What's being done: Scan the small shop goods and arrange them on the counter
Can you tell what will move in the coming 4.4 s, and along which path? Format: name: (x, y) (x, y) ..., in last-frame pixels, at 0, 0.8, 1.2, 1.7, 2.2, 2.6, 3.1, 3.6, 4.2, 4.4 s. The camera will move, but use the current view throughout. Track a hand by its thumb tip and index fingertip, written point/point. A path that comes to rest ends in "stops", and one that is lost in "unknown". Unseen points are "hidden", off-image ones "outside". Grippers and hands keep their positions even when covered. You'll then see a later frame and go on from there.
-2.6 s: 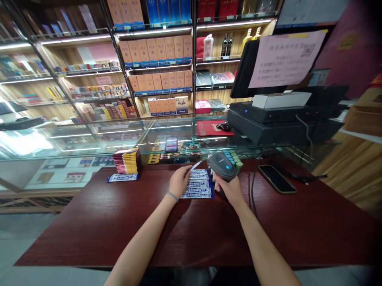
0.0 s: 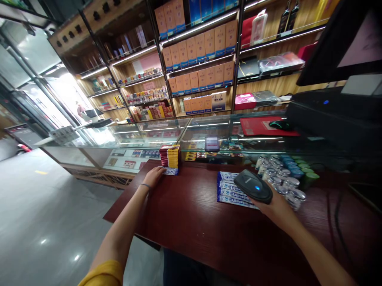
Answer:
gray handheld barcode scanner: (253, 187) (264, 181) (275, 175) (283, 174) (266, 180) (241, 193) (242, 195) (244, 192) (248, 190) (249, 191)
blue and white stick packet: hidden (252, 177) (252, 177) (252, 177) (220, 173) (200, 167) (196, 166) (194, 164) (166, 170) (165, 171)
left hand: (162, 174)/(167, 171) (189, 171)/(191, 165) (233, 178)/(236, 171) (241, 181)/(242, 180) (214, 171)/(214, 169) (199, 167)/(198, 166) (196, 168)/(195, 170) (194, 165)/(192, 168) (163, 176)/(167, 173) (160, 176)/(163, 174)
right hand: (250, 195)/(250, 184) (256, 189)/(258, 179) (264, 182)/(268, 178) (270, 180)/(274, 178) (257, 187)/(262, 178) (243, 206)/(241, 189) (242, 206)/(238, 190) (244, 205)/(242, 188) (244, 200)/(243, 186) (244, 199)/(243, 186)

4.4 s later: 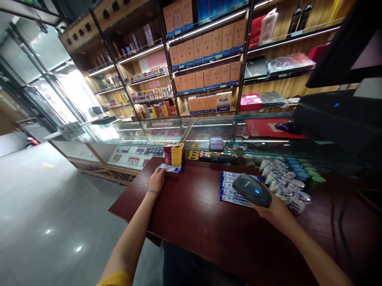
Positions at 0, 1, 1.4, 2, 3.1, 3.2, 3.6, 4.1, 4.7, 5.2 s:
gray handheld barcode scanner: (252, 191) (260, 187) (272, 181) (282, 178) (276, 181) (276, 181) (272, 182) (247, 193) (250, 190) (254, 188)
blue and white stick packet: hidden hidden (241, 176) (241, 176) (211, 167) (211, 168) (215, 165) (211, 173) (208, 168) (184, 157)
left hand: (164, 173)/(167, 171) (167, 172)/(169, 169) (204, 175)/(206, 170) (242, 192)/(243, 185) (211, 164)/(214, 161) (207, 162)/(215, 161) (218, 167)/(218, 163) (212, 174)/(212, 170) (210, 168)/(208, 166) (185, 161)/(184, 160)
right hand: (248, 198)/(246, 186) (252, 195)/(254, 183) (261, 189)/(263, 183) (269, 186)/(274, 189) (264, 187)/(268, 189) (263, 187)/(267, 187) (260, 189)/(264, 182) (249, 205)/(248, 187) (251, 202)/(250, 187) (251, 198)/(251, 184)

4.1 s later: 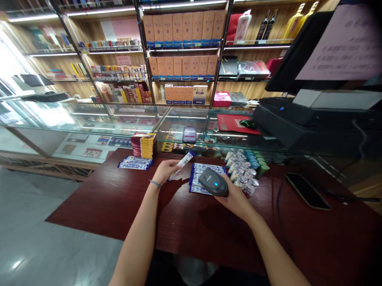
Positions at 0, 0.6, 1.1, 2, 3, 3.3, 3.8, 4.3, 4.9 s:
gray handheld barcode scanner: (213, 183) (216, 180) (219, 177) (220, 177) (236, 169) (238, 168) (240, 168) (224, 176) (216, 182)
blue and white stick packet: (181, 165) (179, 161) (153, 149) (135, 163) (131, 167) stops
blue and white stick packet: hidden hidden hidden hidden (208, 168) (208, 168) (207, 170) (180, 160) (182, 159)
left hand: (182, 167)/(183, 163) (181, 160)/(179, 158) (154, 153)/(153, 152) (130, 170)/(136, 164) (191, 175)/(195, 168) (208, 187)/(211, 180) (201, 175)/(202, 170) (179, 160)/(180, 162) (179, 162)/(181, 163)
right hand: (214, 194)/(214, 178) (215, 191)/(215, 177) (216, 187)/(217, 174) (216, 185)/(218, 176) (227, 176)/(230, 169) (230, 174)/(232, 168) (230, 175)/(232, 173) (218, 183)/(223, 170) (214, 192)/(213, 178)

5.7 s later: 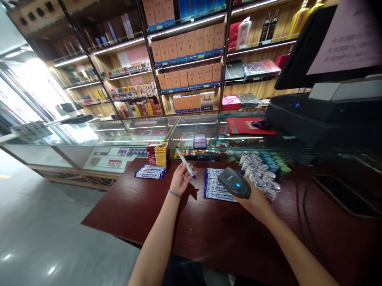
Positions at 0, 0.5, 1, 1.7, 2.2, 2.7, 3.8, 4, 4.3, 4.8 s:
gray handheld barcode scanner: (234, 183) (237, 182) (240, 180) (242, 179) (253, 173) (255, 170) (235, 181) (232, 182) (234, 183) (236, 180)
blue and white stick packet: (186, 163) (163, 158) (151, 175) (151, 177) (148, 179) stops
blue and white stick packet: hidden hidden hidden hidden (226, 172) (226, 172) (201, 166) (200, 166) (200, 167) (196, 159)
left hand: (186, 164)/(186, 164) (163, 164)/(160, 159) (146, 180)/(150, 175) (145, 180)/(150, 174) (177, 179)/(179, 170) (219, 179)/(221, 173) (199, 169)/(201, 170) (198, 169)/(200, 170) (198, 169)/(199, 169) (196, 163)/(196, 162)
right hand: (233, 192)/(234, 179) (234, 190)/(235, 179) (234, 189)/(237, 175) (234, 187)/(238, 176) (244, 180)/(246, 172) (246, 178)/(247, 176) (232, 191)/(236, 177) (232, 193)/(232, 178) (233, 193)/(233, 179) (234, 191)/(236, 178)

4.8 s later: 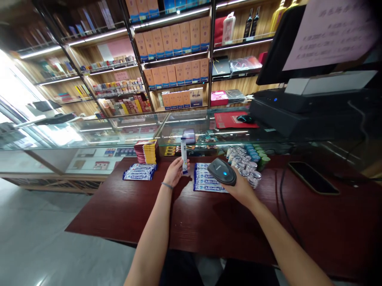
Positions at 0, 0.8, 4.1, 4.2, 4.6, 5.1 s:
blue and white stick packet: (184, 155) (138, 175) (136, 181) stops
left hand: (184, 159)/(185, 158) (139, 178)/(142, 172) (189, 160)/(190, 162) (189, 161)/(191, 161) (187, 161)/(191, 162) (185, 160)/(190, 160)

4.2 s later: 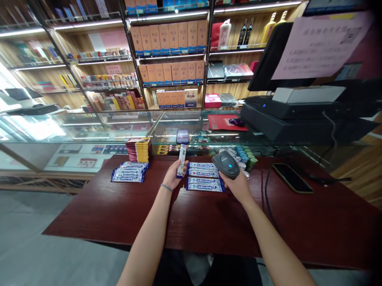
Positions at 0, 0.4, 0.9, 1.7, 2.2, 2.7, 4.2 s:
gray handheld barcode scanner: hidden (213, 173) (214, 172) (205, 177) (200, 182) (200, 182) (229, 163)
blue and white stick packet: (181, 160) (181, 161) (181, 161) (126, 160) (126, 179) (127, 179) (124, 184)
left hand: (182, 159)/(184, 160) (180, 160)/(184, 161) (178, 159)/(183, 159) (130, 167)/(128, 160) (123, 184)/(128, 177) (121, 184)/(128, 175) (201, 169)/(205, 164)

